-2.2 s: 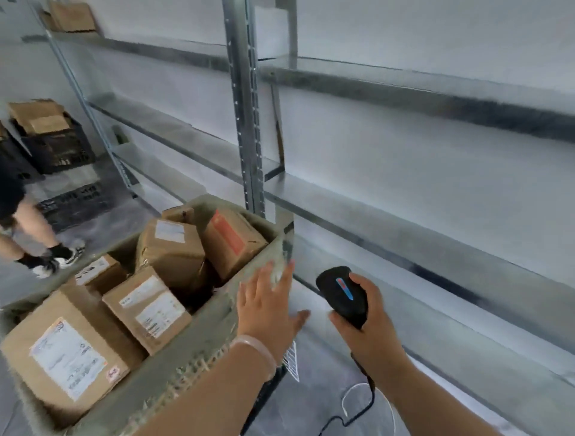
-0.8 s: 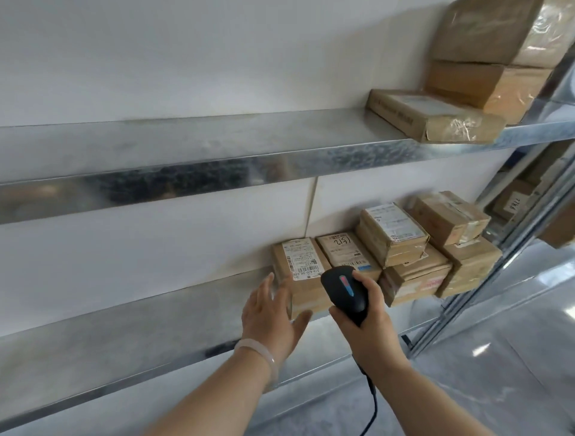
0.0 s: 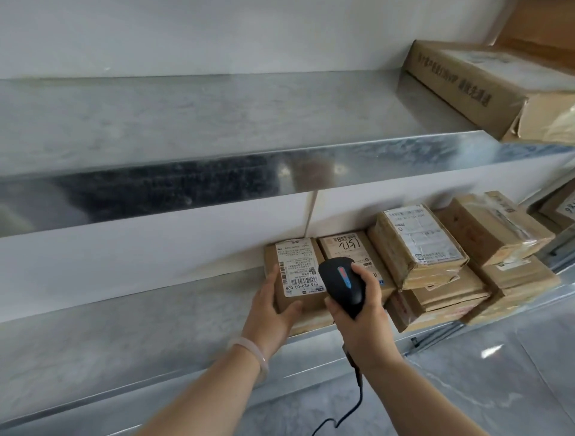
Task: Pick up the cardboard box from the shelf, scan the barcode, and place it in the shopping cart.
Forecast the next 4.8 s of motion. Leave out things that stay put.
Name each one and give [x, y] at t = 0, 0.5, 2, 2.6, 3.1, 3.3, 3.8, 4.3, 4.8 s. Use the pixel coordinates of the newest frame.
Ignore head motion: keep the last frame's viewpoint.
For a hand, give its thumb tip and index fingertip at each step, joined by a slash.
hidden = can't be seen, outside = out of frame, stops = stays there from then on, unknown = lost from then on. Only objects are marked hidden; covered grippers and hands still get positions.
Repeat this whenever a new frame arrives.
brown box with long white label: [299, 280] [288, 279] outside hidden hidden hidden hidden hidden hidden
left hand: [302, 303]/[281, 263] [297, 321]/[265, 271] unknown

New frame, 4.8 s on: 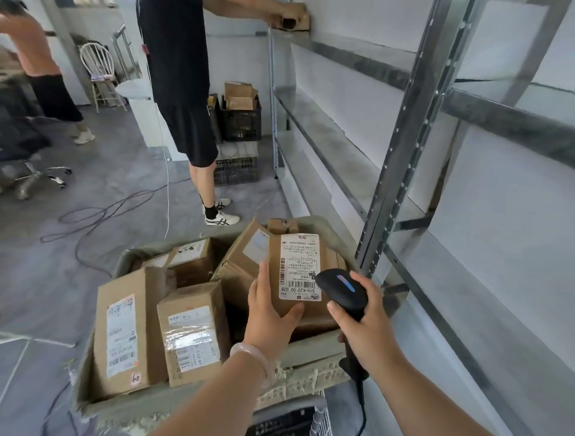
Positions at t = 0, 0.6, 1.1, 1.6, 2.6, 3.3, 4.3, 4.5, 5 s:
black corded barcode scanner: [342, 290] [327, 311] [396, 393] hidden hidden hidden hidden hidden hidden
left hand: [299, 306]/[266, 260] [295, 325]/[270, 272] [332, 366]/[318, 300] outside unknown
right hand: [328, 305]/[348, 275] [310, 324]/[332, 295] [365, 402]/[412, 383] unknown

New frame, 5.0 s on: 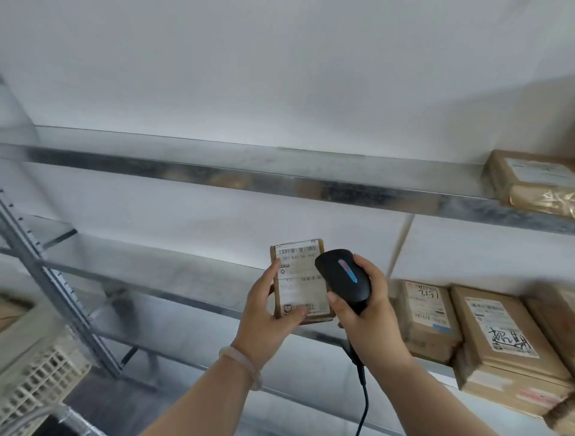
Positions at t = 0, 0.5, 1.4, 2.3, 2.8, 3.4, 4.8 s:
black corded barcode scanner: [343, 276] [196, 295] [67, 285] outside outside outside [121, 265]
small box covered by white label: [301, 280] [187, 297] [70, 307] outside outside outside outside
left hand: [305, 307]/[279, 260] [189, 323]/[157, 285] [62, 323]/[13, 298] outside outside outside [113, 275]/[99, 242]
right hand: [329, 296]/[350, 258] [187, 320]/[201, 277] [55, 307]/[68, 266] outside outside outside [113, 282]/[122, 251]

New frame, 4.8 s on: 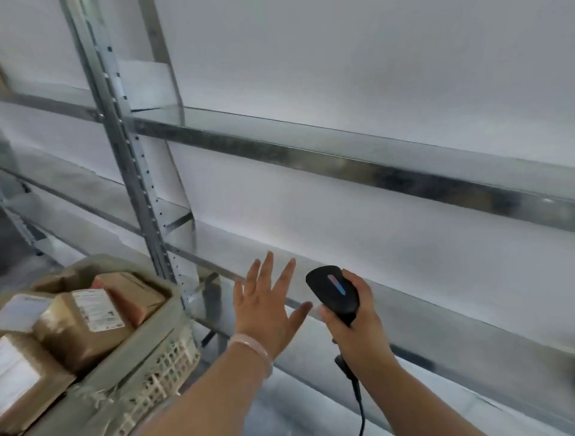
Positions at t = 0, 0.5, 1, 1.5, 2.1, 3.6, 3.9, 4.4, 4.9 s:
black corded barcode scanner: [333, 290] outside outside outside outside outside outside outside outside
small box with handwritten 1512: hidden outside outside outside outside outside outside outside [539, 325]
left hand: [311, 296]/[289, 253] outside outside outside outside outside outside outside/[572, 315] [552, 368]/[512, 309]
right hand: [319, 308]/[340, 275] outside outside outside outside outside outside outside outside

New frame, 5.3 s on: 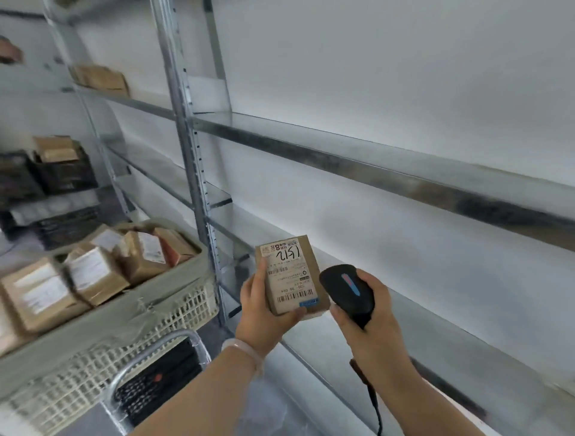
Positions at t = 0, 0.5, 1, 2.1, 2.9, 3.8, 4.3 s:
black corded barcode scanner: [347, 290] [178, 274] [110, 224] [53, 225] [52, 224] [95, 201] [272, 219]
small box with handwritten 1512: [291, 277] [128, 271] [56, 228] [13, 233] [19, 235] outside hidden
left hand: [303, 312]/[268, 259] [154, 296]/[113, 262] [84, 245]/[36, 232] [31, 238]/outside [30, 246]/[8, 243] [82, 212]/[62, 188] [263, 231]/[258, 192]
right hand: [332, 310]/[354, 277] [166, 292]/[180, 261] [100, 241]/[107, 211] [39, 228]/[57, 215] [40, 230]/[56, 213] [85, 209]/[100, 188] [262, 229]/[280, 206]

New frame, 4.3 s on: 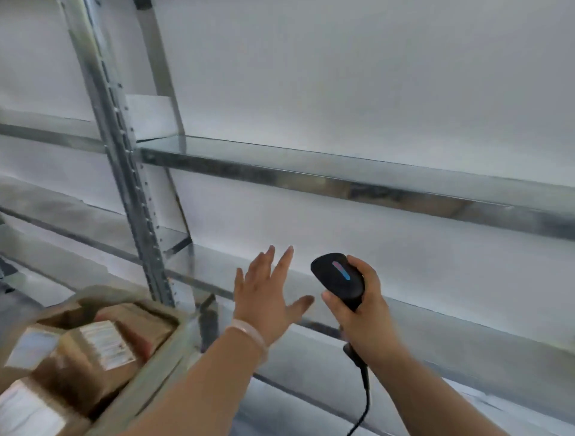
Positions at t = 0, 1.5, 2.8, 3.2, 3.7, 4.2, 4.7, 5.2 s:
black corded barcode scanner: [339, 278] hidden outside outside outside [545, 264] [571, 273] [495, 341]
flat cardboard box with label: hidden outside outside outside [494, 234] [451, 235] [451, 251] [377, 303]
left hand: [311, 290]/[288, 241] outside outside outside [503, 294]/[460, 223] [471, 296]/[421, 228] [465, 302]/[432, 242] [409, 361]/[351, 306]

